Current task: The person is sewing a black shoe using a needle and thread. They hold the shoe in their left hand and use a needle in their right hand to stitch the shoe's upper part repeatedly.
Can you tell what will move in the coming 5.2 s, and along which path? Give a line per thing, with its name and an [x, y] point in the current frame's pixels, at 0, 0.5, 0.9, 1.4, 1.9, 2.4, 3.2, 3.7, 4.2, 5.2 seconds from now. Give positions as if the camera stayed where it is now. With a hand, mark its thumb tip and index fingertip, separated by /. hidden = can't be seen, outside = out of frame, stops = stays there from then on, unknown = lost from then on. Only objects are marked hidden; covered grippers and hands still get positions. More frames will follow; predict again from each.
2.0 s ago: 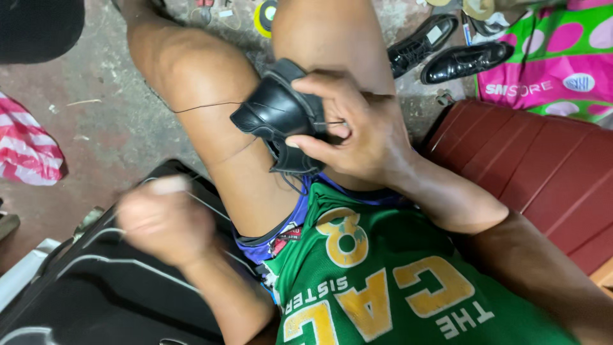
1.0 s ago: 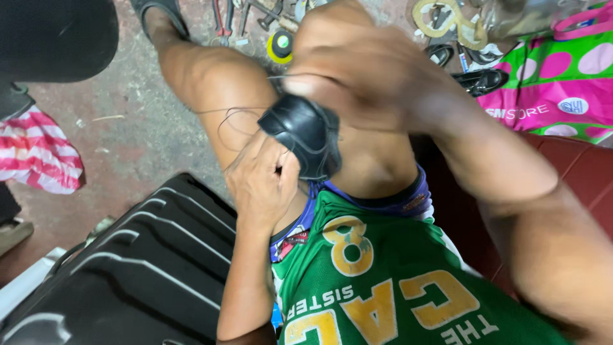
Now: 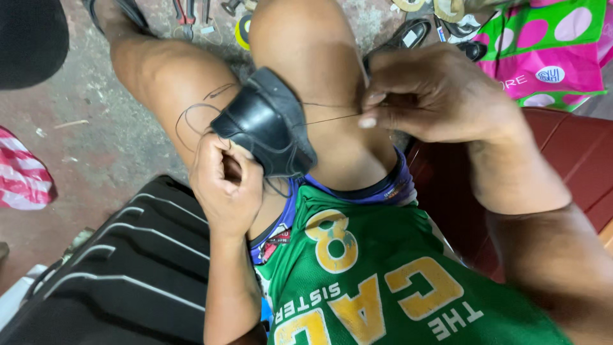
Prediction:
black leather shoe: [268, 125] [266, 106] [263, 120] [258, 124] [260, 122] [262, 122] [262, 115] [263, 120] [259, 121] [286, 113]
stitching awl needle with yellowish handle: hidden hidden hidden [378, 81] [295, 119] [294, 115] [296, 111] [298, 108] [313, 102] [341, 92]
black sewing thread: [328, 120] [211, 106] [308, 96] [324, 99] [183, 132] [183, 132] [183, 132] [183, 132] [183, 132] [256, 153]
left hand: [245, 152]/[238, 152] [264, 146]/[259, 136] [271, 146]/[258, 133] [260, 134]/[256, 125] [265, 133]/[262, 128] [269, 133]/[264, 131] [277, 127]/[266, 131] [270, 134]/[264, 122] [274, 136]/[266, 123] [242, 157]/[239, 153]
right hand: [359, 123]/[373, 113] [268, 128]/[286, 125] [373, 38]/[361, 52] [390, 59]/[368, 59] [333, 133]/[304, 110] [328, 135]/[298, 106] [323, 131]/[306, 99] [328, 108]/[309, 105] [299, 113]/[309, 101] [334, 95]/[335, 93]

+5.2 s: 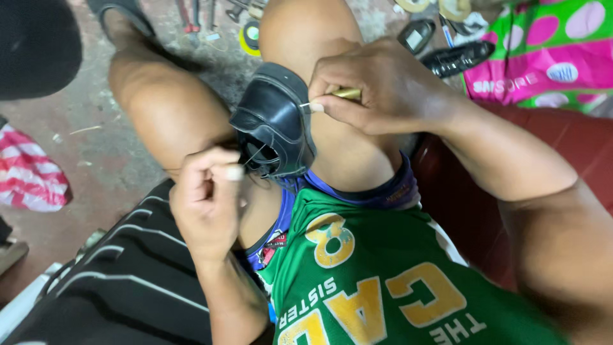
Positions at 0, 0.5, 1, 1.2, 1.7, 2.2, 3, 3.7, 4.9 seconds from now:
black leather shoe: [274, 121] [273, 125] [265, 121] [262, 120] [260, 125] [264, 110] [264, 110] [264, 110] [272, 132]
stitching awl needle with yellowish handle: [330, 98] [323, 104] [297, 110] [301, 108] [310, 102] [355, 112] [304, 156] [314, 147] [363, 119]
black sewing thread: [247, 161] [190, 179] [189, 164] [186, 165] [195, 177] [317, 119] [280, 137] [212, 155] [332, 122]
left hand: [235, 164]/[232, 161] [238, 154]/[247, 149] [259, 134]/[262, 138] [254, 140]/[254, 152] [257, 139]/[259, 144] [288, 149]/[268, 139] [228, 140]/[215, 135] [315, 154]/[250, 104] [228, 160]/[226, 145]
right hand: [324, 101]/[325, 99] [317, 111]/[316, 103] [308, 119]/[312, 106] [309, 120]/[303, 104] [311, 109]/[355, 88] [333, 130]/[374, 107] [300, 147]/[308, 132] [293, 158]/[302, 138] [344, 142]/[326, 96]

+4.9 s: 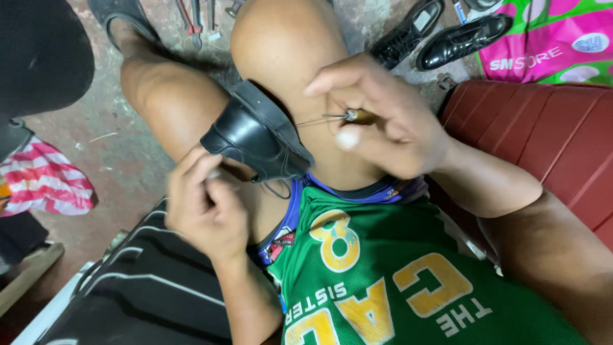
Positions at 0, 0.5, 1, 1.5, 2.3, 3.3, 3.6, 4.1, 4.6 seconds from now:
black leather shoe: [259, 132] [249, 124] [252, 129] [253, 129] [251, 119] [282, 126] [288, 145] [291, 142] [284, 140]
stitching awl needle with yellowish handle: [349, 116] [296, 117] [307, 111] [306, 106] [293, 108] hidden hidden hidden [358, 75]
black sewing thread: [312, 123] [181, 151] [202, 164] [200, 169] [183, 153] [174, 173] [174, 173] [271, 103] [325, 97]
left hand: [216, 162]/[213, 148] [247, 153]/[241, 164] [207, 158]/[194, 165] [185, 175]/[201, 174] [247, 149]/[240, 131] [298, 151]/[288, 140] [319, 173]/[309, 173] [314, 176]/[307, 173] [307, 169]/[297, 164]
right hand: [330, 142]/[308, 94] [273, 157]/[250, 97] [280, 150]/[265, 94] [275, 146]/[263, 87] [272, 145]/[254, 88] [382, 102]/[347, 50] [318, 89]/[265, 96] [316, 101]/[316, 93] [367, 122]/[295, 79]

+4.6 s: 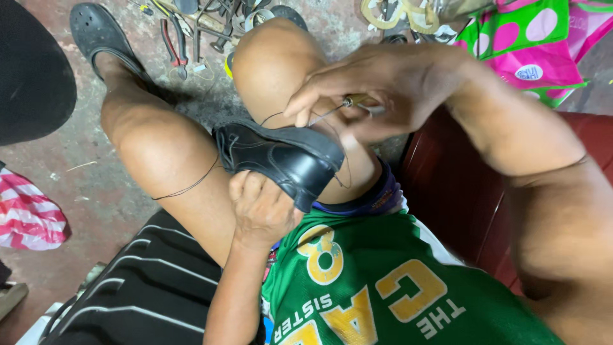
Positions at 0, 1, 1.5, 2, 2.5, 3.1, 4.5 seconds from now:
black leather shoe: [282, 160] [258, 132] [247, 132] [230, 127] [238, 129] [239, 126] [238, 133]
stitching awl needle with yellowish handle: [349, 102] [373, 119] hidden hidden hidden [269, 123] [269, 134]
black sewing thread: [321, 120] [329, 136] [181, 185] [298, 101] stops
left hand: [303, 187]/[293, 182] [267, 158]/[258, 136] [274, 156]/[265, 148] [231, 148]/[223, 124] [241, 145]/[234, 129] [250, 143]/[241, 132] [250, 145]/[244, 133]
right hand: [358, 141]/[294, 105] [360, 131]/[360, 143] [261, 158]/[279, 152] [345, 84]/[339, 102] [420, 51]/[398, 51] [302, 132]/[276, 115] [288, 129]/[287, 125]

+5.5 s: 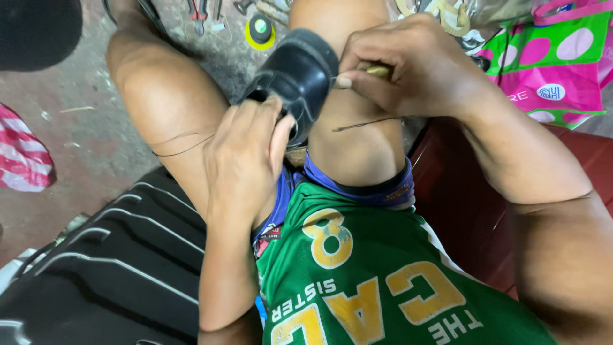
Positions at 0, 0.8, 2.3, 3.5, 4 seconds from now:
black leather shoe: [291, 84] [281, 96] stops
stitching awl needle with yellowish handle: [369, 72] [323, 89] [376, 100] [369, 110] [377, 97]
black sewing thread: [184, 149] [208, 133] [336, 94] [336, 100] [340, 95]
left hand: [274, 123]/[264, 112] [275, 117]/[277, 123] [320, 136]/[308, 122] [250, 106]/[248, 89] [209, 115]/[199, 92]
right hand: [345, 79]/[355, 75] [335, 100]/[336, 89] [352, 121]/[383, 96] [338, 121]/[345, 112] [341, 113]/[348, 104]

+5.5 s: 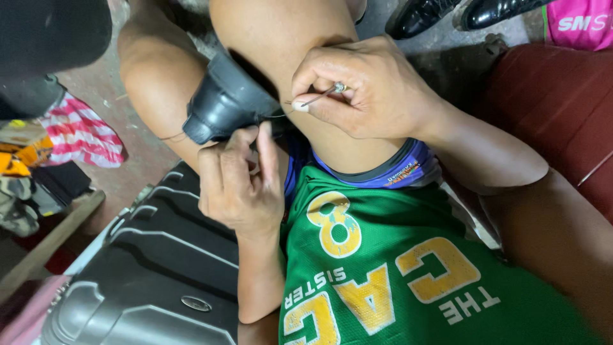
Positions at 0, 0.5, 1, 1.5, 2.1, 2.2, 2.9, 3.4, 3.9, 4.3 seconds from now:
black leather shoe: [228, 101] [228, 101] [228, 101] [228, 101] [228, 101] [228, 101] [228, 101] [235, 117] [235, 113] [257, 101]
stitching awl needle with yellowish handle: [333, 90] [327, 92] [324, 98] [330, 108] [338, 134] [317, 142] [312, 127] [308, 117] [286, 110] [309, 95]
black sewing thread: [276, 115] [243, 134] [243, 142] [286, 112] [286, 155] [270, 158] [290, 159] [285, 118] [174, 148] [225, 144]
left hand: [266, 123]/[249, 132] [239, 147]/[233, 157] [230, 169]/[218, 174] [201, 189]/[182, 179] [284, 151]/[238, 116] [293, 149]/[230, 111] [306, 145]/[180, 101] [211, 159]/[209, 144] [174, 168]/[181, 173] [246, 148]/[228, 169]
right hand: [300, 106]/[301, 92] [294, 110]/[301, 96] [295, 115]/[298, 103] [304, 131]/[305, 118] [300, 161]/[304, 150] [286, 167]/[285, 148] [374, 96]/[354, 61] [287, 154]/[251, 88] [268, 141]/[233, 90] [280, 131]/[261, 78]

